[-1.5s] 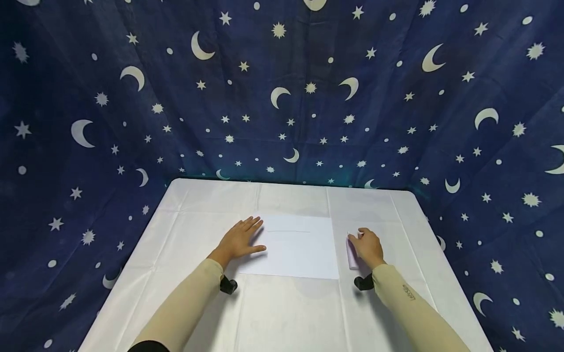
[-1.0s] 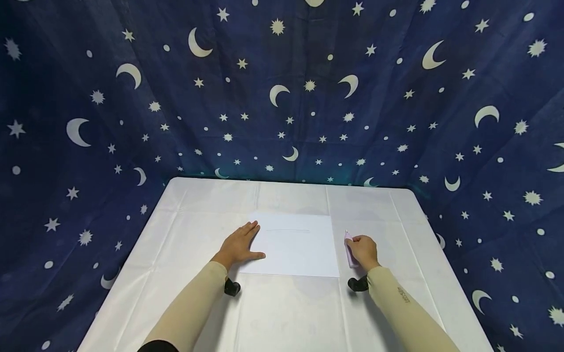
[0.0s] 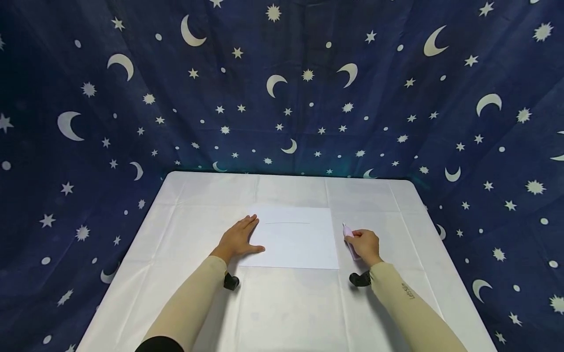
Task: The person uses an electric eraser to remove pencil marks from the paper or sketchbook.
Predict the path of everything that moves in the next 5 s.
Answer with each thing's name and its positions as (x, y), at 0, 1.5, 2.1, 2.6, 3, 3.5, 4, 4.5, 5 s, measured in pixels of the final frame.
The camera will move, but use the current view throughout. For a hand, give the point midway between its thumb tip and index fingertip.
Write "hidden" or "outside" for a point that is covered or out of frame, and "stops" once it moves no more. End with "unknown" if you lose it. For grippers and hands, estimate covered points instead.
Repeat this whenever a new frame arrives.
lilac electric eraser: (350, 242) (336, 226) (331, 220) (325, 224) stops
right hand: (352, 237) (336, 224) (331, 219) (326, 224) stops

